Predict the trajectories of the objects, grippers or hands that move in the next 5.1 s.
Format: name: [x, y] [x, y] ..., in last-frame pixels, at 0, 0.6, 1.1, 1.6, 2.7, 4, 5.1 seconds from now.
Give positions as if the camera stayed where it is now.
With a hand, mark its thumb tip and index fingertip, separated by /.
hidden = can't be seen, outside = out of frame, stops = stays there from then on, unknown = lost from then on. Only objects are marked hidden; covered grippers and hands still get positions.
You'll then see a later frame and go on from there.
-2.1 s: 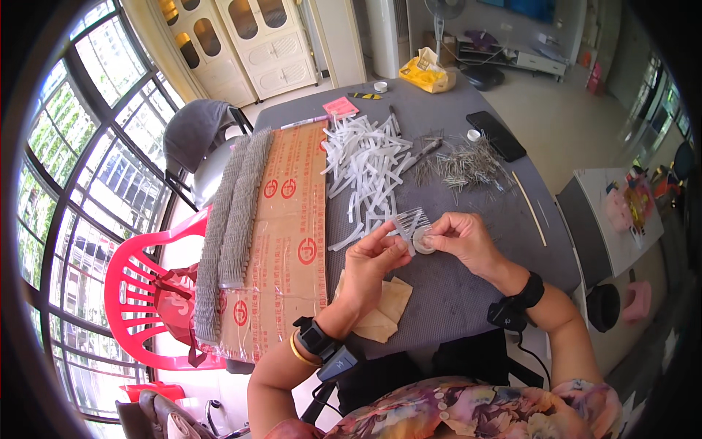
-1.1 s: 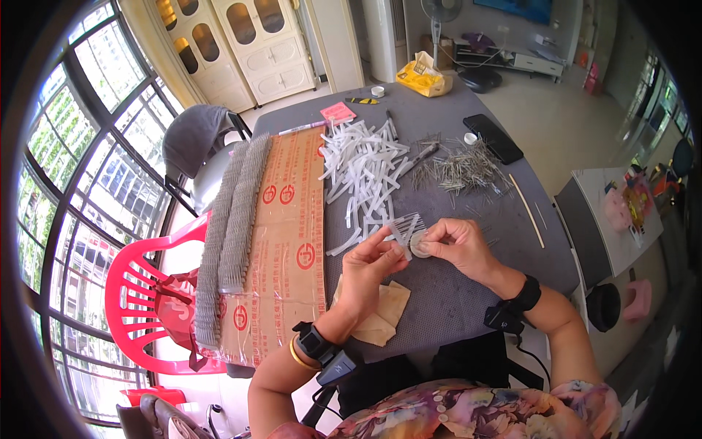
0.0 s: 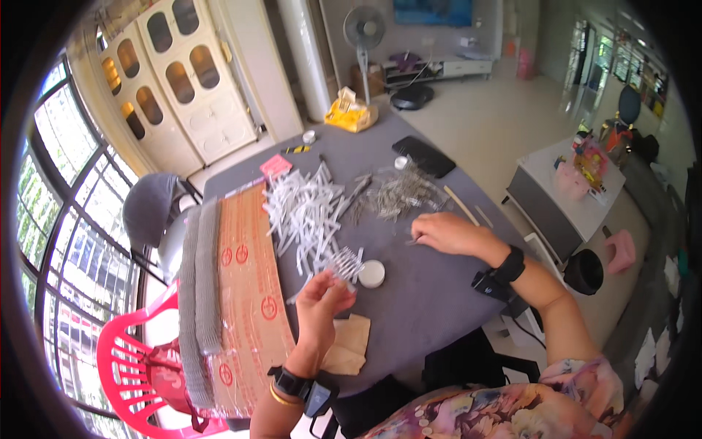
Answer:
thin metal pin: hidden hidden [399, 211] [398, 214] [390, 240] [363, 272] [363, 273]
right hand: [421, 237]/[423, 234] [398, 237]/[400, 230] [406, 218]/[406, 209] [407, 210]/[404, 208] [393, 239]/[395, 240] [372, 270]/[376, 268] [371, 270]/[377, 268]

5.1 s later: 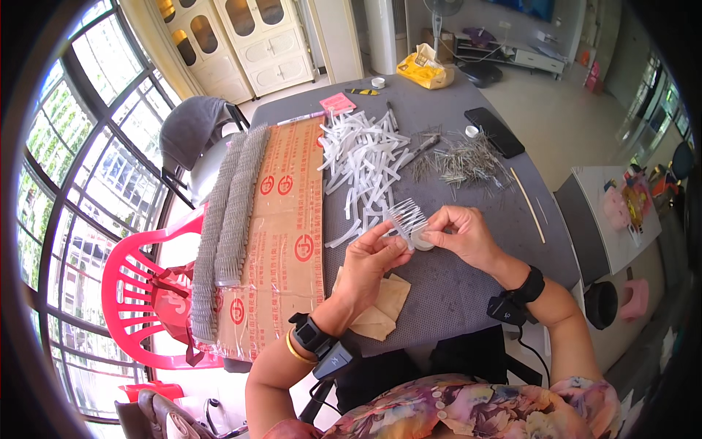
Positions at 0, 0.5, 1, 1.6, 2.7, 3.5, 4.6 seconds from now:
thin metal pin: hidden hidden hidden hidden [448, 211] [420, 231] [420, 234]
right hand: [427, 231]/[432, 232] [427, 230]/[432, 223] [446, 216]/[454, 205] [473, 204]/[474, 198] [454, 213]/[456, 209] [430, 231]/[434, 229] [424, 233]/[430, 234]

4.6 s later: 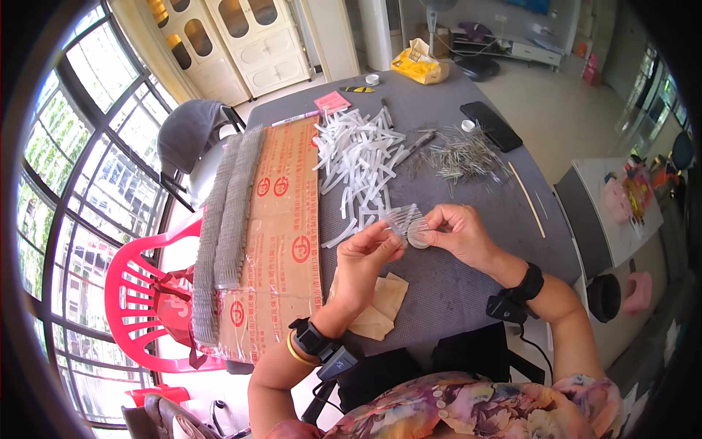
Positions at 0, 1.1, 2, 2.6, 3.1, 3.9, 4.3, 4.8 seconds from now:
white plastic comb strip with metal teeth: [403, 219] [387, 211] [394, 213] [393, 213] [394, 212] [399, 216] [398, 216] [341, 189]
thin metal pin: hidden hidden [440, 201] [418, 231] [417, 225] [413, 232] [412, 233] [419, 238]
left hand: [394, 238]/[391, 217] [384, 232]/[382, 213] [390, 234]/[391, 214] [390, 234]/[387, 216] [390, 234]/[388, 216] [393, 232]/[392, 217] [391, 235]/[387, 216] [342, 211]/[336, 191]
right hand: [420, 231]/[426, 232] [478, 201]/[479, 198] [445, 202]/[445, 194] [427, 229]/[433, 223] [428, 223]/[433, 220] [422, 231]/[427, 229] [420, 234]/[425, 233] [432, 232]/[436, 227]

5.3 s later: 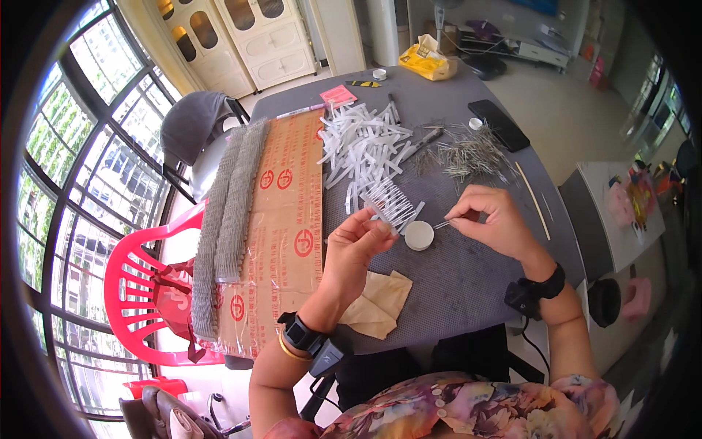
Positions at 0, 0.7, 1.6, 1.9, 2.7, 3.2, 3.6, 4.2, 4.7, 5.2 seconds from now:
white plastic comb strip with metal teeth: [388, 205] [393, 210] [398, 212] [399, 210] [403, 212] [411, 218] [449, 236] [458, 232] [453, 237] [446, 254]
beige cloth: [377, 304] [377, 304] [377, 304] [377, 304] [377, 304] [377, 304] [377, 304] [377, 304] [396, 323] [429, 247]
thin metal pin: [442, 225] [420, 229] [417, 235] [415, 226] [416, 229] hidden hidden hidden hidden hidden
left hand: [383, 223]/[381, 204] [389, 227]/[388, 212] [392, 229]/[393, 214] [393, 229]/[393, 214] [396, 230]/[394, 215] [399, 232]/[394, 209] [431, 251]/[405, 202] [386, 302]/[383, 280] [403, 322]/[410, 302] [414, 251]/[425, 235]
right hand: [457, 219]/[455, 218] [428, 226]/[434, 220] [427, 230]/[432, 225] [429, 226]/[434, 222] [427, 230]/[428, 229] [420, 236]/[425, 230] [478, 174]/[424, 201] [476, 177]/[443, 203] [468, 184]/[437, 211] [455, 198]/[427, 228]

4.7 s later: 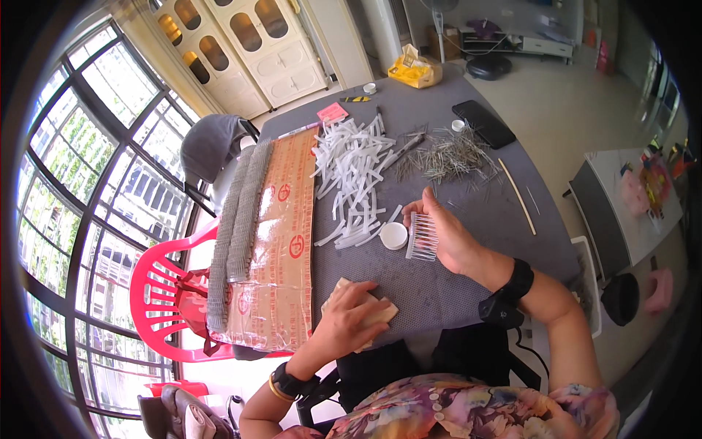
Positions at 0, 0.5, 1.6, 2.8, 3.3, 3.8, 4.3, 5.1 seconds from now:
white plastic comb strip with metal teeth: [422, 236] [416, 252] [422, 240] [419, 249] [431, 256] [419, 249] [426, 229] [426, 226]
beige cloth: [361, 313] [386, 243] [368, 281] [334, 293] [334, 293] [334, 293] [334, 293] [389, 264]
left hand: [381, 317]/[386, 297] [388, 250]/[395, 235] [385, 297]/[402, 277] [399, 264]/[404, 254] [420, 268]/[421, 268] [406, 259]/[412, 257] [412, 261]/[417, 252] [391, 244]/[392, 227]
right hand: [431, 185]/[407, 213] [419, 198]/[398, 228] [428, 186]/[404, 218] [433, 179]/[394, 213] [450, 201]/[399, 183] [435, 191]/[383, 220] [454, 185]/[397, 207] [448, 178]/[399, 206]

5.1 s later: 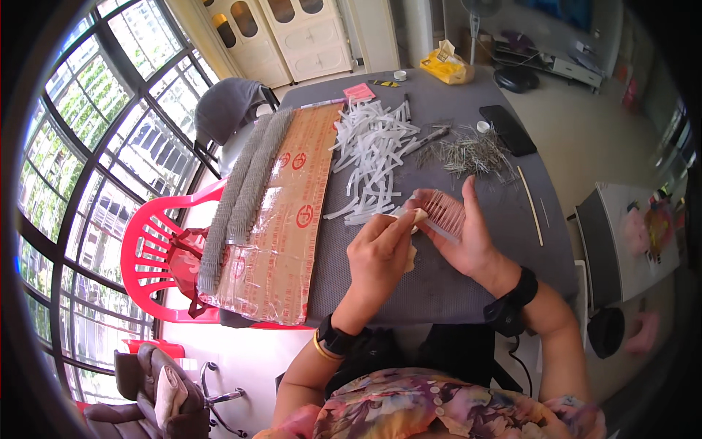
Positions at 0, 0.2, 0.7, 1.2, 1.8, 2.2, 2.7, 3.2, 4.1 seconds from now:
white plastic comb strip with metal teeth: [444, 216] [449, 216] [448, 216] [444, 215] [444, 231] [276, 245] [241, 249] [230, 247] [244, 243]
beige cloth: [410, 244] [429, 245] [444, 259] [355, 268] [345, 284] stops
left hand: [407, 227]/[412, 210] [428, 232]/[433, 213] [447, 262]/[461, 239] [376, 273]/[376, 266] [427, 241]/[430, 241] [275, 233]/[280, 234] [230, 241]/[236, 246] [233, 242]/[223, 245] [253, 240]/[230, 232]
right hand: [473, 173]/[421, 191] [479, 173]/[425, 188] [481, 170]/[431, 191] [475, 171]/[429, 189] [475, 181]/[417, 206] [470, 181]/[419, 198] [440, 210]/[415, 217] outside/[334, 428] [458, 185]/[455, 150]

